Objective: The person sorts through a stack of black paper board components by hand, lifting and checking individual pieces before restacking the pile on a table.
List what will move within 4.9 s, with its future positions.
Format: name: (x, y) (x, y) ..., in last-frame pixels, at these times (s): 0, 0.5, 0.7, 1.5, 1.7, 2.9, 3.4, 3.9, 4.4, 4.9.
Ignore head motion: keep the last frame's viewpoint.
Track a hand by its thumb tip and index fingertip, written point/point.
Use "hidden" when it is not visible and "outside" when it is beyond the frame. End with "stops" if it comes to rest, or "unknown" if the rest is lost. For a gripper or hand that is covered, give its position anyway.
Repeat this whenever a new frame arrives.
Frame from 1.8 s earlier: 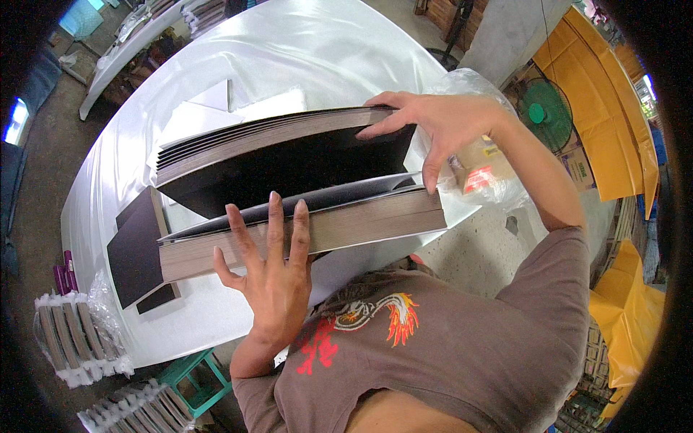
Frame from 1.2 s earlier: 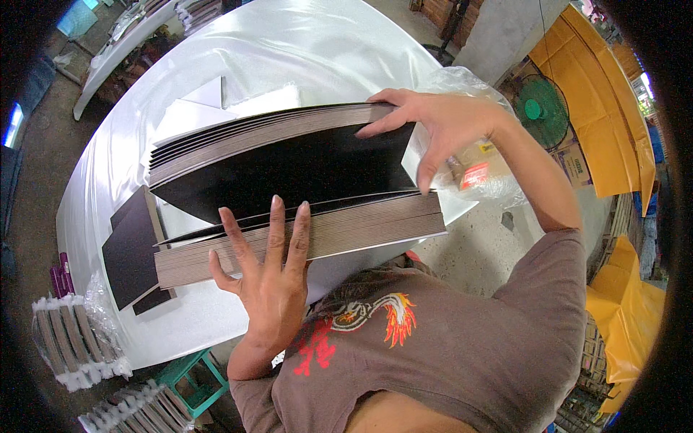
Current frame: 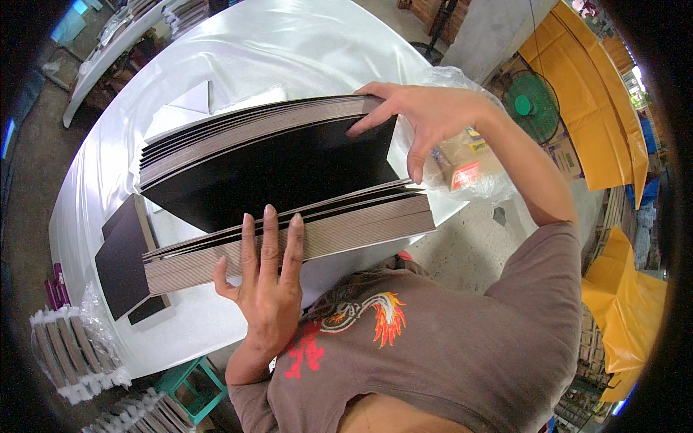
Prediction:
stack of black paper boards: (271, 152) (268, 146) (267, 153) (272, 158) (273, 163) (271, 167) (268, 166) (267, 160) (267, 156) (262, 148)
stack of black paper boards: (295, 236) (295, 236) (294, 237) (297, 240) (298, 239) (295, 238) (294, 235) (294, 237) (296, 238) (286, 224)
left hand: (283, 255)/(297, 220) (282, 255)/(295, 222) (284, 254)/(295, 222) (283, 254)/(303, 222) (286, 251)/(302, 219) (283, 252)/(298, 221) (286, 252)/(297, 218) (287, 255)/(297, 222) (289, 259)/(303, 225) (327, 235)/(276, 203)
right hand: (419, 183)/(356, 131) (410, 168)/(356, 126) (397, 148)/(355, 121) (403, 154)/(360, 134) (417, 189)/(365, 137) (395, 160)/(362, 150) (415, 190)/(359, 140) (414, 182)/(356, 134) (402, 158)/(353, 118) (333, 124)/(352, 89)

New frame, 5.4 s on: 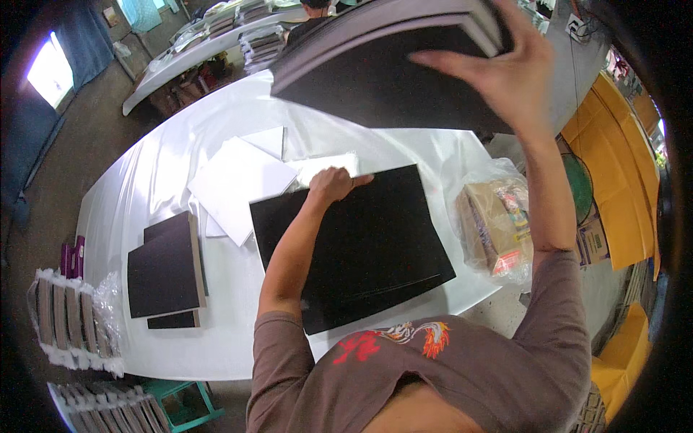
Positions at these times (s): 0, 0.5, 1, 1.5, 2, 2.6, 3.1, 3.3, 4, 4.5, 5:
stack of black paper boards: (390, 70) (364, 223) (364, 242) (349, 252) (354, 241) (189, 263) (161, 273) (165, 276) (157, 266) stops
stack of black paper boards: (352, 247) (366, 307) (366, 307) (366, 307) (366, 307) (366, 307) (366, 307) (366, 307) (348, 262) (369, 255) (363, 262)
left hand: (371, 179)/(340, 190) (239, 221)/(240, 191) (251, 259)/(248, 238) (267, 289)/(241, 267) (298, 292)/(261, 259) (170, 317)/(180, 317) (151, 319)/(171, 324) (160, 320)/(169, 320) (287, 285)/(285, 284) (290, 271)/(279, 276) (278, 263)/(284, 266)
right hand: (436, 55)/(470, 4) (475, 211)/(508, 175) (460, 253)/(479, 228) (452, 221)/(467, 192) (444, 230)/(455, 211) (202, 157)/(209, 149) (144, 206)/(161, 199) (156, 217)/(162, 200) (416, 212)/(427, 208) (418, 205)/(409, 217) (427, 230)/(424, 223)

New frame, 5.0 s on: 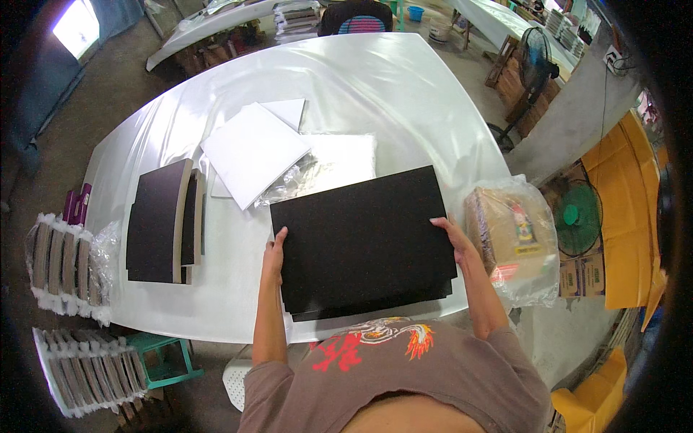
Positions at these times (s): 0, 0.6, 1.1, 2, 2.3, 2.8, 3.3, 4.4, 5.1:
stack of black paper boards: (364, 242) (351, 266) (343, 274) (349, 291) (352, 294) (351, 283) stops
left hand: (280, 230)/(286, 235) (248, 292)/(241, 250) (200, 301)/(228, 234) (373, 317)/(377, 266) (372, 314)/(378, 277) (363, 315)/(374, 283) (365, 313)/(375, 290) (366, 312)/(377, 284) (372, 319)/(379, 283)
right hand: (433, 222)/(432, 214) (443, 285)/(452, 264) (440, 305)/(443, 278) (499, 278)/(452, 239) (443, 266)/(417, 234) (438, 251)/(418, 225) (440, 256)/(416, 219) (429, 255)/(410, 223) (425, 242)/(406, 224)

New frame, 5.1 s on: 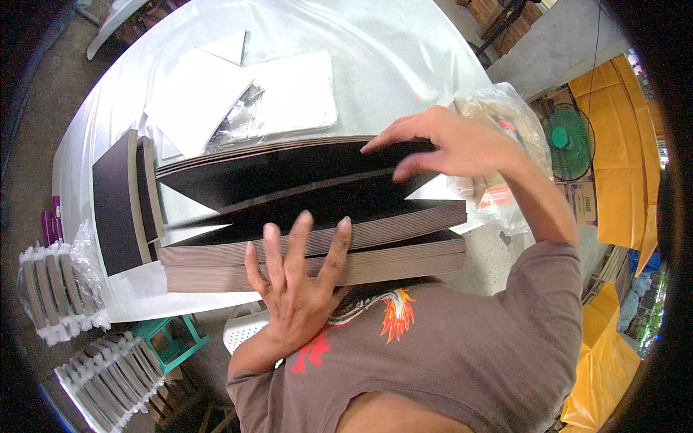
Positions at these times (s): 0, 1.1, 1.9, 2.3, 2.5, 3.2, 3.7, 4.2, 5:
left hand: (346, 269)/(345, 227) (346, 274)/(347, 223) (345, 270)/(344, 224) (349, 270)/(346, 219) (346, 271)/(343, 223) (344, 264)/(341, 219) (333, 260)/(342, 220) stops
right hand: (398, 167)/(369, 146) (396, 168)/(365, 148) (403, 160)/(366, 148) (399, 182)/(364, 150) (403, 166)/(366, 153) (398, 202)/(370, 161) (407, 216)/(369, 155) (405, 191)/(366, 162) (410, 202)/(367, 163)

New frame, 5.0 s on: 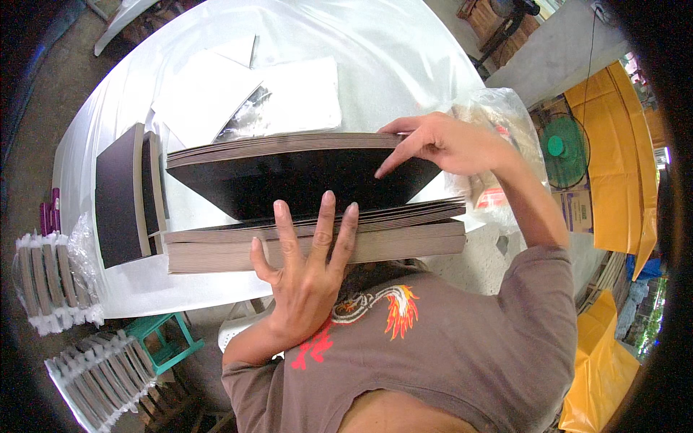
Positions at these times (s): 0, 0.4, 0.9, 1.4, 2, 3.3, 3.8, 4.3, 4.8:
left hand: (335, 246)/(349, 209) (335, 248)/(349, 210) (335, 249)/(349, 209) (333, 256)/(351, 220) (340, 255)/(352, 217) (334, 254)/(352, 223) (331, 255)/(350, 222) (335, 260)/(355, 225) (338, 260)/(357, 227)
right hand: (412, 191)/(372, 155) (413, 196)/(371, 151) (411, 199)/(373, 152) (412, 199)/(373, 155) (421, 212)/(371, 150) (409, 175)/(371, 158) (408, 183)/(371, 164) (407, 180)/(370, 167) (422, 227)/(375, 166)

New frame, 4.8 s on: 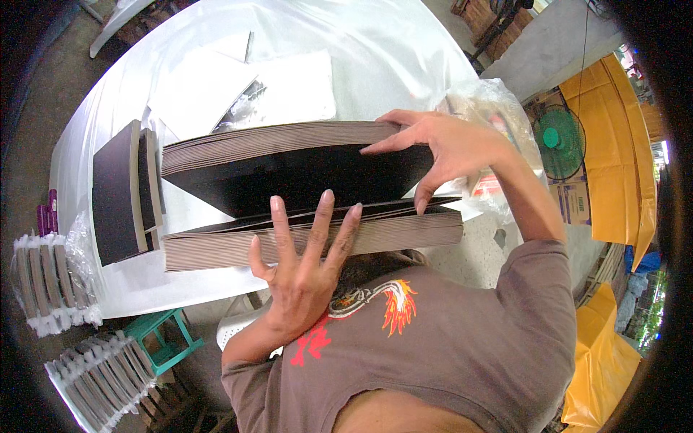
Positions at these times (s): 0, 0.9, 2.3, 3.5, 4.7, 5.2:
left hand: (334, 245)/(353, 210) (327, 247)/(351, 212) (339, 249)/(356, 220) (336, 251)/(355, 220) (337, 255)/(359, 224) (337, 256)/(359, 227)
right hand: (418, 209)/(370, 150) (409, 182)/(370, 154) (417, 205)/(373, 153) (409, 174)/(377, 164) (422, 214)/(376, 163) (395, 191)/(353, 126)

